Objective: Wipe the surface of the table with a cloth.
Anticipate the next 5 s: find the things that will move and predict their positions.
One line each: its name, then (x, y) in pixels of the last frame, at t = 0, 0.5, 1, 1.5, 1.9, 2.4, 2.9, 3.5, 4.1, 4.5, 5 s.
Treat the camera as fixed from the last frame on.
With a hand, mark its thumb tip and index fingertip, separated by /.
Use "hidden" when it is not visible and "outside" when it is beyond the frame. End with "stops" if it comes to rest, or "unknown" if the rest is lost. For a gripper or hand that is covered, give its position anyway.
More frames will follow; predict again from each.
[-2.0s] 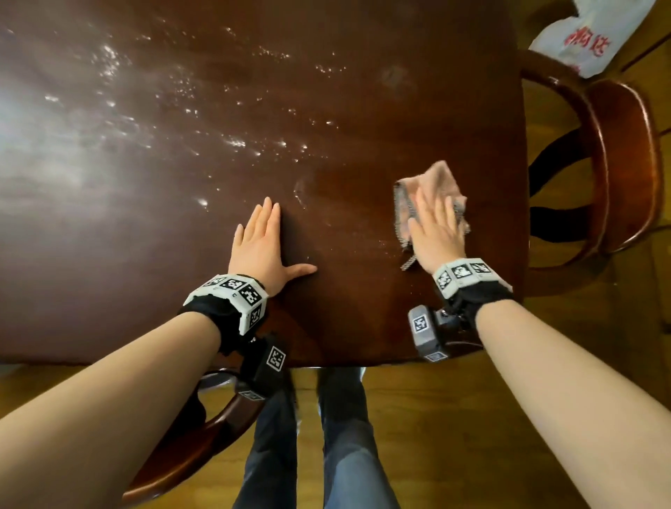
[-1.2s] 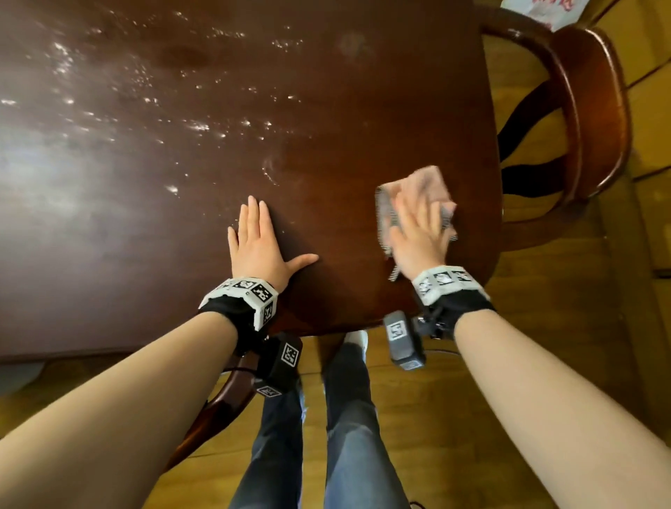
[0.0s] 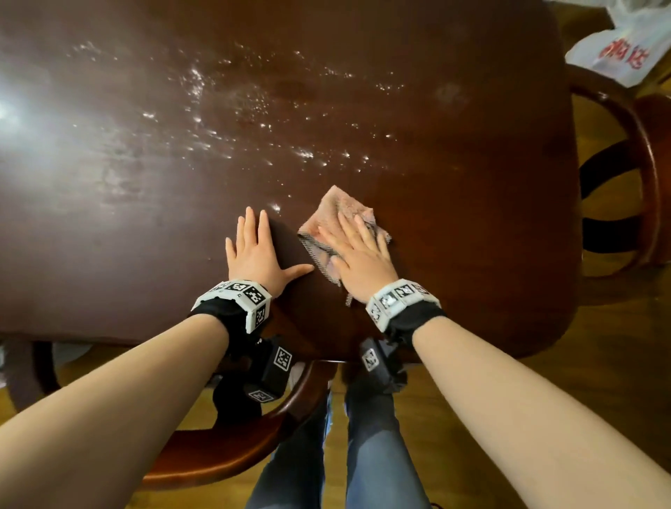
pink cloth with striped edging: (342, 231) (346, 158) (383, 73) (388, 75) (391, 77) (377, 57) (384, 12) outside outside outside outside
left hand: (312, 262)/(258, 207) (317, 173)/(268, 130) (331, 133)/(285, 89) (331, 132)/(285, 86) (319, 104)/(269, 66) (298, 58)/(264, 30) (304, 44)/(274, 10) (298, 28)/outside (280, 31)/outside (246, 41)/(202, 8) (245, 62)/(200, 29)
right hand: (336, 254)/(324, 221) (338, 181)/(326, 150) (368, 91)/(363, 64) (371, 93)/(369, 66) (378, 91)/(375, 65) (366, 73)/(362, 46) (369, 27)/(370, 1) (365, 10)/outside (289, 12)/outside outside (301, 7)/outside

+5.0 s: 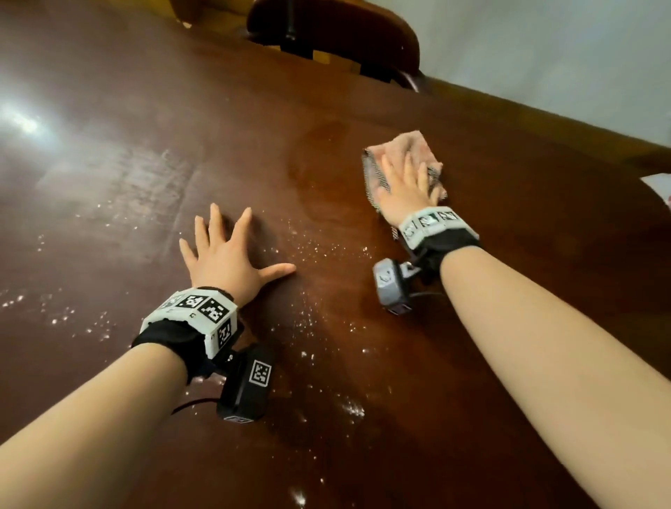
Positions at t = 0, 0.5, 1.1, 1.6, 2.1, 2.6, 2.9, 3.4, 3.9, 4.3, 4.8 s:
pink cloth with striped edging: (404, 171) (414, 243) (393, 323) (289, 424) (331, 356) (378, 335) (259, 393) (249, 497) outside outside outside
left hand: (297, 263)/(248, 206) (278, 313)/(221, 239) (251, 417)/(175, 332) (231, 487)/(130, 416) (238, 500)/(151, 427) (239, 498)/(152, 425) (237, 502)/(151, 427) outside/(126, 484) outside/(156, 479) outside/(156, 479) outside/(186, 472)
right hand: (377, 187)/(380, 155) (393, 259)/(399, 221) (371, 345)/(378, 298) (273, 458)/(268, 405) (301, 382)/(309, 334) (350, 354)/(358, 308) (242, 433)/(234, 377) outside/(229, 472) outside/(412, 486) outside outside

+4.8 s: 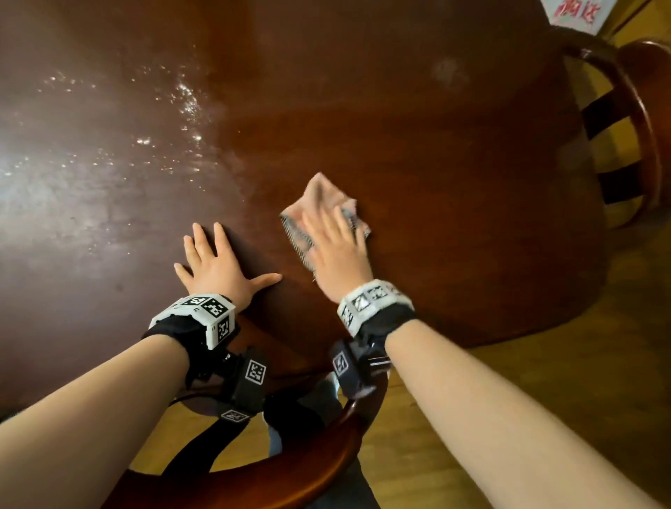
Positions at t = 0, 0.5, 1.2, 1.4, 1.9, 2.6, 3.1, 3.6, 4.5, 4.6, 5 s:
pink cloth with striped edging: (324, 220) (498, 210) (357, 283) (412, 300) (412, 305) (230, 170) (94, 162) (78, 152) (171, 102) (211, 81) (97, 91)
left hand: (281, 272)/(214, 221) (282, 272)/(218, 218) (252, 300)/(208, 241) (223, 328)/(186, 267) (224, 329)/(182, 265) (102, 170)/(64, 136) (34, 127)/(4, 91) (20, 124)/(13, 97) (51, 68)/(37, 41) (52, 73)/(38, 44) (37, 71)/(37, 42)
right hand: (314, 250)/(309, 205) (470, 213)/(489, 189) (345, 303)/(352, 262) (378, 301)/(401, 274) (384, 315)/(400, 283) (200, 182)/(219, 151) (79, 188)/(81, 147) (59, 175)/(69, 137) (158, 118)/(169, 80) (188, 85)/(210, 61) (81, 114)/(85, 77)

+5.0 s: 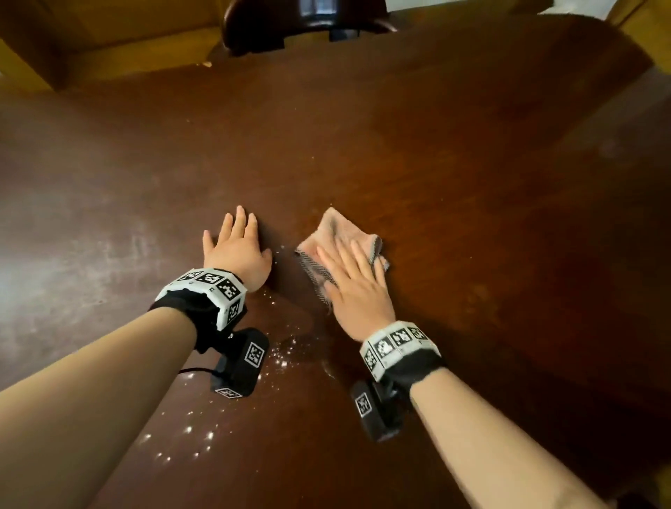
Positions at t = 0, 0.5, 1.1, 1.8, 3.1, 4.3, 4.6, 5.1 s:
pink cloth with striped edging: (340, 254) (384, 200) (381, 146) (331, 99) (327, 78) (207, 152) (327, 152) (297, 224)
left hand: (269, 245)/(249, 211) (279, 256)/(259, 222) (281, 204)/(256, 164) (288, 183)/(251, 127) (201, 197)/(153, 152) (166, 229)/(98, 191) (170, 259)/(106, 217) (189, 314)/(130, 266)
right hand: (328, 281)/(324, 242) (360, 217)/(363, 185) (354, 159)/(360, 132) (312, 121)/(309, 91) (301, 95)/(308, 69) (208, 178)/(192, 144) (295, 167)/(310, 141) (287, 248)/(280, 206)

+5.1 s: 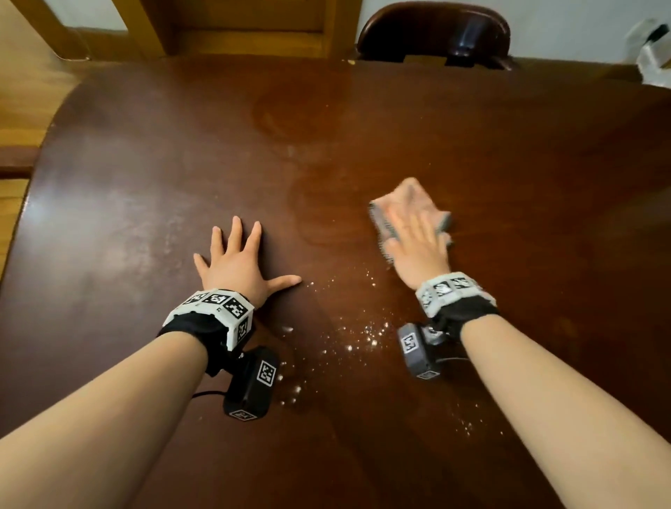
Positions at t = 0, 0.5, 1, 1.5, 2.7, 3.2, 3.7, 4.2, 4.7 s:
pink cloth with striped edging: (410, 219) (347, 266) (304, 303) (346, 370) (483, 397) (569, 409) (516, 499) outside outside
left hand: (302, 273)/(257, 219) (299, 335)/(251, 259) (293, 373)/(239, 289) (307, 432)/(230, 354) (395, 480)/(346, 399) (398, 481)/(349, 398) (386, 502)/(342, 421) outside/(335, 481) outside
right hand: (394, 238)/(397, 200) (341, 290)/(335, 248) (292, 333)/(285, 291) (332, 401)/(325, 354) (449, 412)/(461, 372) (536, 407)/(558, 379) outside/(515, 474) outside/(519, 508) outside

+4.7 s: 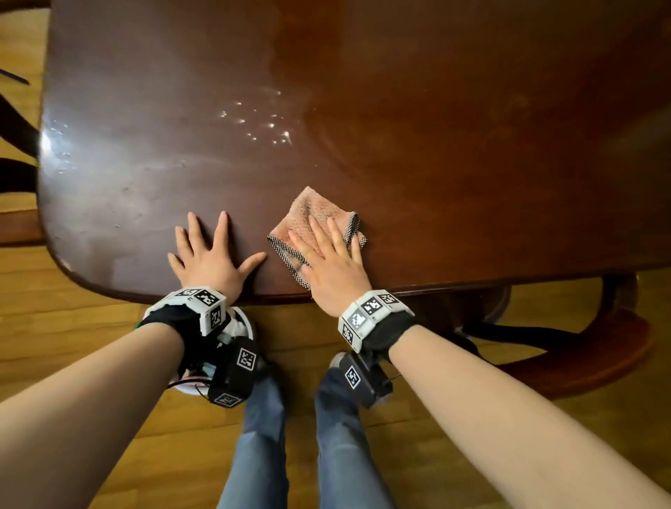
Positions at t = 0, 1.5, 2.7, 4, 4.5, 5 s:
pink cloth with striped edging: (315, 233) (204, 127) (292, 246) outside outside outside
left hand: (263, 251)/(222, 212) (190, 210)/(140, 149) (163, 253)/(120, 205) outside outside outside
right hand: (303, 264)/(292, 230) (192, 156)/(186, 120) (265, 264)/(275, 227) outside outside outside

